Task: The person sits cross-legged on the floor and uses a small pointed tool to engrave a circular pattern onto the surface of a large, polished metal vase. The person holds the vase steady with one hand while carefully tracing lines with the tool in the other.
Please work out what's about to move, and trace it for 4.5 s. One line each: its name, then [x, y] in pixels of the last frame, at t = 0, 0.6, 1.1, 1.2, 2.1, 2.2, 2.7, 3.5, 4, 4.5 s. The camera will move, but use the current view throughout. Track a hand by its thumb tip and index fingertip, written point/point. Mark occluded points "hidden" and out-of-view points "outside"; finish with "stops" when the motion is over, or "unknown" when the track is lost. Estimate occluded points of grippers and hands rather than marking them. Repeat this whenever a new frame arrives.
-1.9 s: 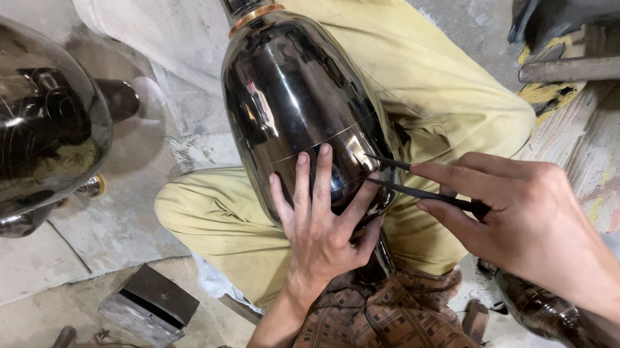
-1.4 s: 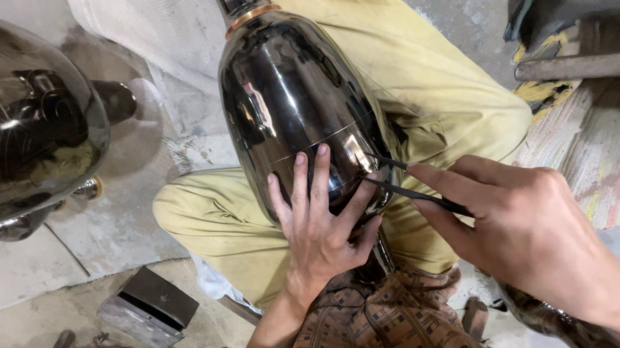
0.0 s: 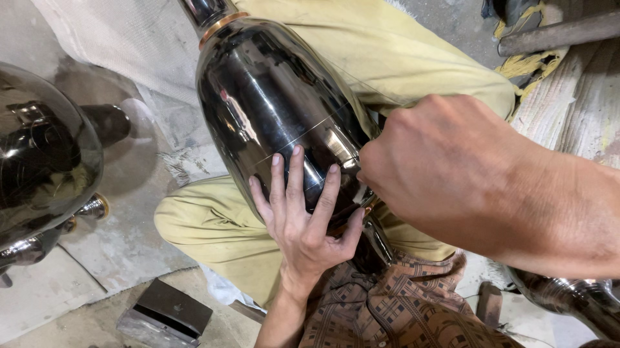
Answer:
large glossy black metal vase with copper rings: [286, 126] [285, 125] [284, 126] [284, 126] [282, 125] [282, 126] [283, 130] [289, 142] [290, 132] [284, 129]
black two-pronged metal divider tool: hidden hidden hidden hidden hidden hidden hidden hidden [374, 180] [390, 147]
left hand: [361, 205]/[340, 165] [359, 206]/[337, 165] [359, 206]/[337, 165] [359, 205]/[336, 166] [358, 206]/[334, 166] [358, 206]/[335, 166] [360, 210]/[327, 164] [351, 196]/[370, 168] [355, 177]/[368, 151] [348, 209]/[253, 148]
right hand: [404, 155]/[418, 167] [401, 159]/[422, 177] [398, 161]/[419, 183] [397, 160]/[418, 180] [390, 152]/[410, 171] [389, 151]/[410, 170] [405, 158]/[416, 179] [364, 323]/[314, 228] [398, 175]/[345, 178] [403, 175]/[375, 140]

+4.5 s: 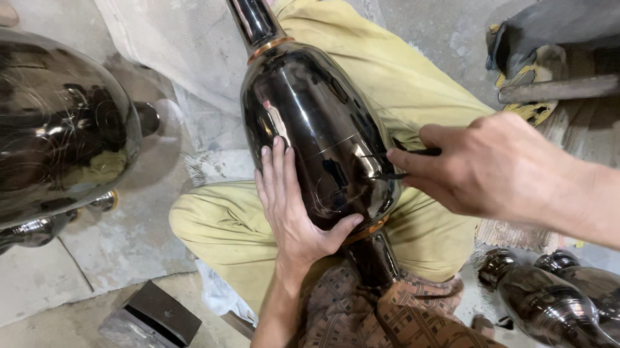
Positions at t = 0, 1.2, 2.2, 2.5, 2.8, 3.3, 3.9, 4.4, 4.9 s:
black two-pronged metal divider tool: [405, 162] [388, 186] [403, 185] [403, 180] [398, 173] [388, 169] [379, 177] [452, 116] [458, 145]
left hand: [364, 214]/[285, 148] [339, 209]/[288, 146] [334, 210]/[286, 143] [335, 208]/[288, 142] [335, 204]/[287, 141] [334, 205]/[287, 142] [321, 215]/[283, 148] [296, 197]/[259, 148] [263, 189]/[250, 152]
right hand: [416, 188]/[391, 156] [435, 185]/[429, 188] [412, 199]/[428, 198] [417, 186]/[425, 185] [454, 119]/[476, 115] [431, 149]/[442, 146] [426, 165]/[433, 161] [443, 128]/[440, 122] [448, 148]/[450, 139]

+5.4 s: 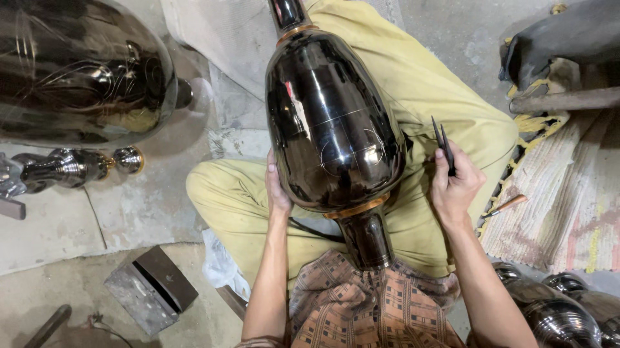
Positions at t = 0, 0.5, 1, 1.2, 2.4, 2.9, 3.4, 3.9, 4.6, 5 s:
large glossy black metal vase with copper rings: [332, 123] [335, 122] [334, 122] [334, 121] [333, 120] [333, 123] [336, 121] [344, 119] [326, 120] [323, 121]
black two-pronged metal divider tool: [444, 147] [452, 147] [452, 155] [448, 156] [436, 135] [424, 133] [435, 128] [448, 160] [415, 212] [405, 212]
left hand: [270, 164]/[278, 140] [272, 164]/[278, 141] [271, 163]/[281, 139] [271, 159]/[282, 139] [274, 143]/[280, 121] [271, 142]/[296, 133] [272, 137]/[281, 118] [280, 133]/[298, 127] [372, 192]/[319, 144] [371, 187]/[305, 150]
right hand: [440, 147]/[445, 138] [446, 148]/[447, 139] [447, 157]/[441, 148] [441, 159]/[435, 151] [436, 136]/[423, 136] [422, 139]/[409, 138] [433, 130]/[421, 137] [422, 167]/[438, 158] [414, 224]/[413, 212] [401, 225]/[409, 199]

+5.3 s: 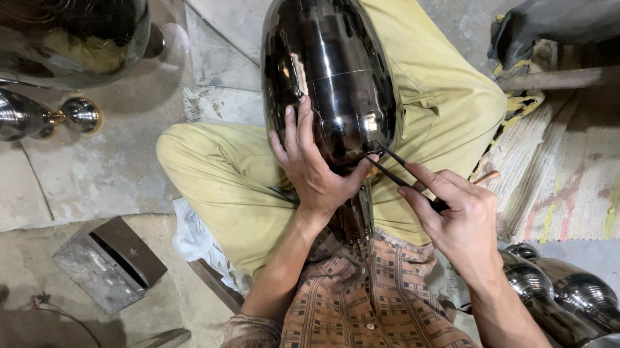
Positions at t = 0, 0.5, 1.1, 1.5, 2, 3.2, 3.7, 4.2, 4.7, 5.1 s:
large glossy black metal vase with copper rings: [329, 79] [330, 78] [327, 78] [327, 77] [325, 79] [314, 80] [311, 80] [317, 80] [330, 74] [331, 75]
black two-pronged metal divider tool: [409, 178] [406, 176] [398, 171] [385, 154] [383, 153] [361, 144] [363, 144] [377, 146] hidden hidden
left hand: [376, 156]/[305, 111] [377, 154]/[307, 110] [373, 155]/[308, 110] [370, 155]/[308, 110] [367, 156]/[307, 110] [361, 153]/[292, 114] [358, 152]/[291, 114] [361, 155]/[307, 112] [365, 158]/[328, 113] [364, 160]/[330, 114]
right hand: [405, 190]/[410, 163] [403, 189]/[407, 163] [401, 189]/[402, 162] [398, 175]/[394, 145] [393, 173]/[389, 144] [354, 152]/[368, 162] [370, 159]/[372, 154] [391, 161]/[401, 147] [409, 125]/[429, 135] [422, 117]/[434, 123]

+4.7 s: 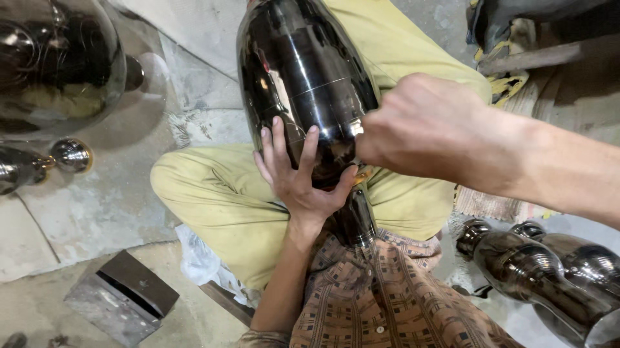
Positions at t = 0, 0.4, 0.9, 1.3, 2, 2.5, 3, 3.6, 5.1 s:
black two-pronged metal divider tool: hidden hidden hidden [392, 126] [402, 99] [429, 148] [412, 176] [407, 180] [392, 168]
left hand: [355, 165]/[313, 126] [354, 166]/[315, 127] [353, 165]/[313, 127] [330, 162]/[284, 120] [250, 146]/[267, 125] [309, 169]/[250, 123] [377, 161]/[308, 119] [375, 163]/[309, 119] [371, 160]/[305, 120]
right hand: [391, 130]/[412, 137] [402, 121]/[415, 125] [387, 132]/[417, 132] [410, 148]/[381, 114] [404, 117]/[394, 104] [426, 152]/[413, 137] [408, 186]/[413, 164] [408, 193]/[409, 166] [404, 184]/[399, 163]

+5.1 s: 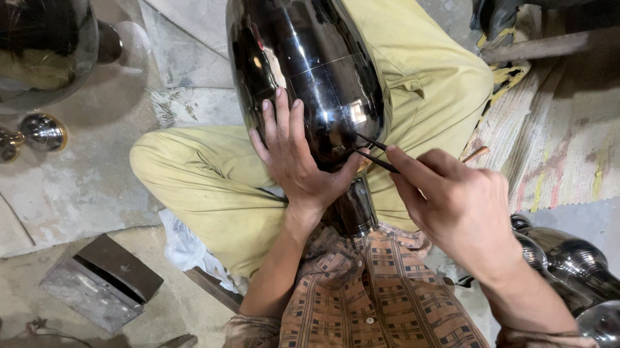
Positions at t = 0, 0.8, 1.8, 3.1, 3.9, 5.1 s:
large glossy black metal vase with copper rings: [308, 72] hidden [288, 75] [301, 72] [309, 67] [317, 71]
black two-pronged metal divider tool: [386, 157] [371, 144] [354, 142] [366, 141] hidden [409, 65]
right hand: [397, 174]/[393, 151] [385, 162]/[380, 137] [344, 153]/[353, 149] [402, 143]/[405, 137] [406, 116]/[423, 109] [401, 62]/[390, 68]

